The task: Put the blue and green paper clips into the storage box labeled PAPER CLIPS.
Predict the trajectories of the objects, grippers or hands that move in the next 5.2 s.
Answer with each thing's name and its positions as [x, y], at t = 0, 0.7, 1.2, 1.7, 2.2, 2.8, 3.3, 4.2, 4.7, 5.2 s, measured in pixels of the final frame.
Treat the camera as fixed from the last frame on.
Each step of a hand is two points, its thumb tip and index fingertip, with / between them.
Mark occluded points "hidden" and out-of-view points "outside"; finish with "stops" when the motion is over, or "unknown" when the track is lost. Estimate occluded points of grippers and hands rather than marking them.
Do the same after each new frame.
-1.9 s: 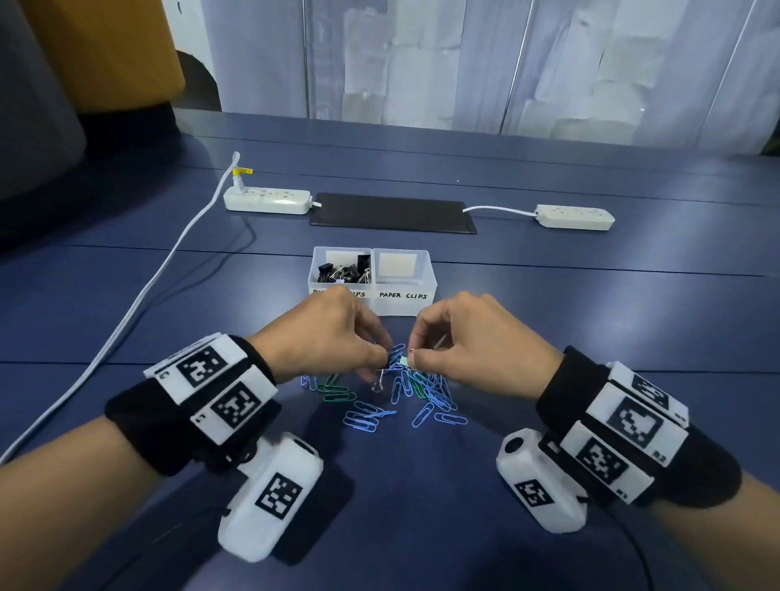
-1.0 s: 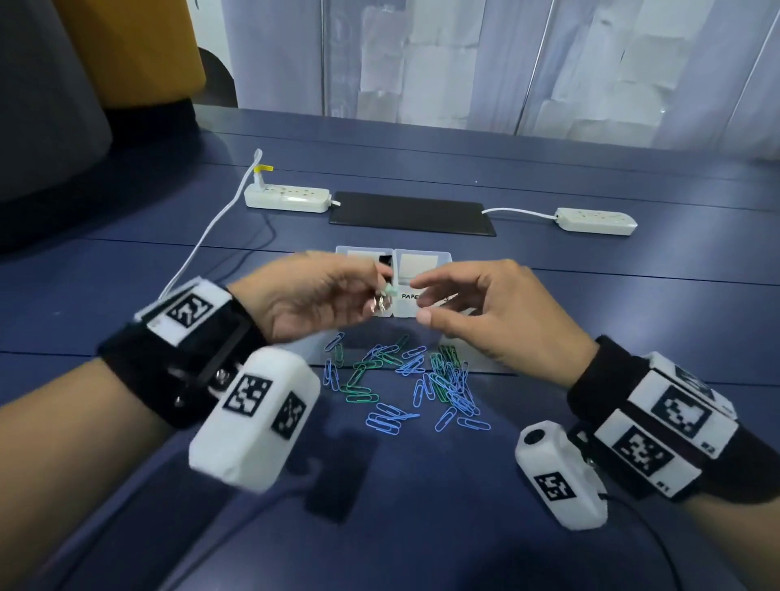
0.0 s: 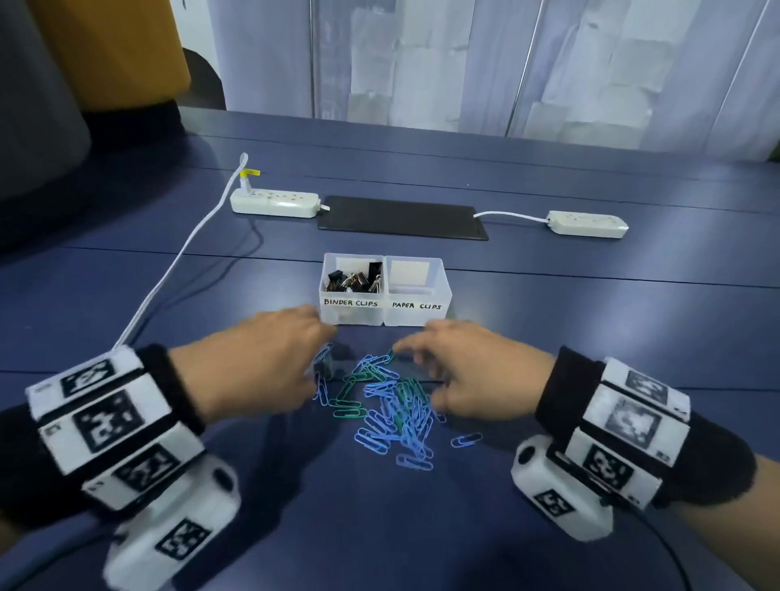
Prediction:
pile of blue and green paper clips: [388, 402] [389, 419] [391, 423] [393, 421] [364, 407] [400, 424] [392, 424] [363, 414] [362, 428] [363, 437]
bunch of blue and green paper clips: hidden hidden hidden hidden hidden [428, 367] [439, 277] [405, 292] stops
left hand: [319, 365]/[342, 338] [345, 430]/[360, 381] [397, 469]/[380, 397] [404, 446]/[372, 386] [363, 419]/[348, 376] [429, 445]/[381, 390] [424, 488]/[401, 364] [344, 424]/[367, 382] [355, 441]/[363, 391] [365, 440]/[357, 404]
right hand: [428, 394]/[392, 355] [480, 457]/[445, 396] [429, 435]/[374, 357] [413, 455]/[379, 372] [376, 403]/[363, 381] [429, 366]/[425, 363] [442, 287]/[437, 278] [407, 327]/[404, 327] [386, 427]/[375, 404] [383, 431]/[374, 386]

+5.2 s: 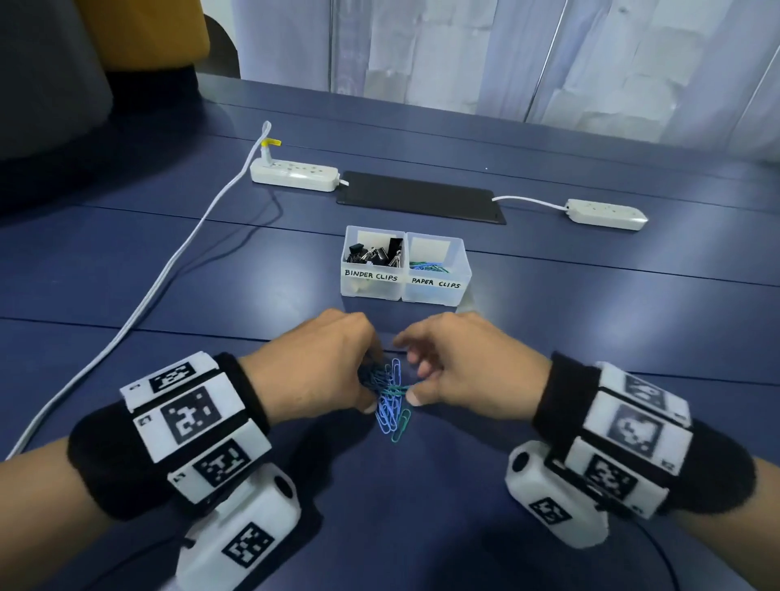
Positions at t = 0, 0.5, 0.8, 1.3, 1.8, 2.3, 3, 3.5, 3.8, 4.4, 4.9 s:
pile of blue and green paper clips: [389, 397] [386, 389] [378, 400] [387, 384] [391, 382] [384, 385] [389, 395] [385, 395] [389, 388] [407, 381] [407, 381]
bunch of blue and green paper clips: hidden hidden hidden [399, 363] [431, 235] [423, 265] hidden hidden hidden hidden hidden
left hand: [384, 404]/[376, 371] [380, 387]/[366, 358] [322, 353]/[349, 351] [356, 345]/[370, 339] [384, 415]/[382, 368] [359, 386]/[377, 372] [391, 387]/[377, 372] [385, 391]/[372, 382] [393, 371]/[379, 372] [398, 378]/[377, 368] [390, 375]/[382, 380]
right hand: [402, 397]/[393, 355] [387, 421]/[374, 358] [368, 419]/[347, 369] [408, 368]/[383, 356] [438, 253]/[421, 237] [435, 268]/[422, 243] [404, 407]/[385, 354] [390, 405]/[388, 389] [394, 388]/[392, 385] [452, 244]/[448, 237] [429, 259]/[411, 247]

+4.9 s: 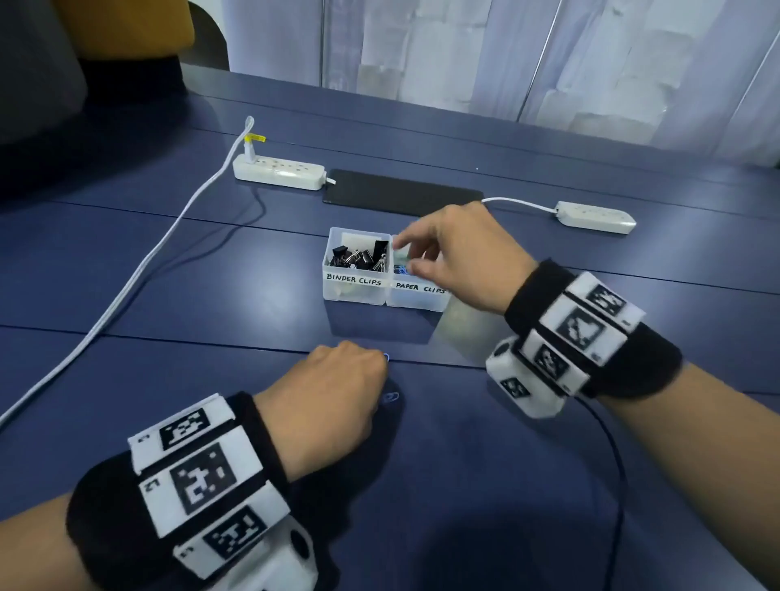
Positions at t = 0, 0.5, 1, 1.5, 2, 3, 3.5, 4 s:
pile of blue and green paper clips: [389, 396] [389, 396] [321, 439] [325, 440] [322, 439] [320, 461] hidden hidden
few blue and green paper clips: hidden [381, 369] [383, 372] [382, 359] [342, 418] [418, 302] [431, 248] [429, 249]
left hand: [370, 385]/[360, 391] [311, 390]/[305, 392] [277, 444]/[271, 438] [299, 447]/[265, 436] [293, 428]/[280, 427] [297, 429]/[303, 439] [356, 318]/[358, 313] [413, 270]/[407, 257]
right hand: [412, 264]/[394, 251] [385, 380]/[351, 348] [387, 372]/[382, 365] [386, 359]/[373, 357] [345, 421]/[334, 412] [419, 312]/[423, 310] [443, 253]/[439, 256] [440, 256]/[436, 241]

